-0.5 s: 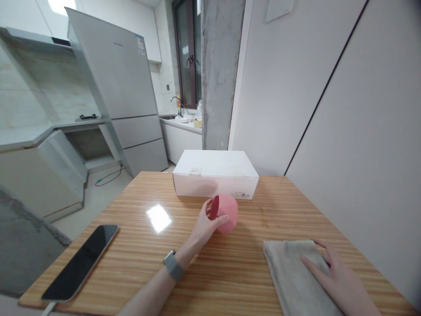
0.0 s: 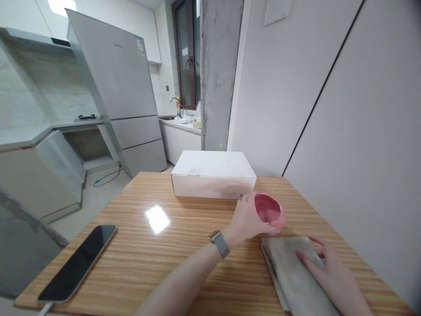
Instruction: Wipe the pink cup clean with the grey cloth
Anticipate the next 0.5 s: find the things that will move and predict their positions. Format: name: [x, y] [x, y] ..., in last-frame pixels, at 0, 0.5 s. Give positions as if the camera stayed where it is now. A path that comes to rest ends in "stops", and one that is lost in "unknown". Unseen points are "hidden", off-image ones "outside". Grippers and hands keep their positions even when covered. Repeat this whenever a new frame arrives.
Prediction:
pink cup: [248, 216] [274, 218]

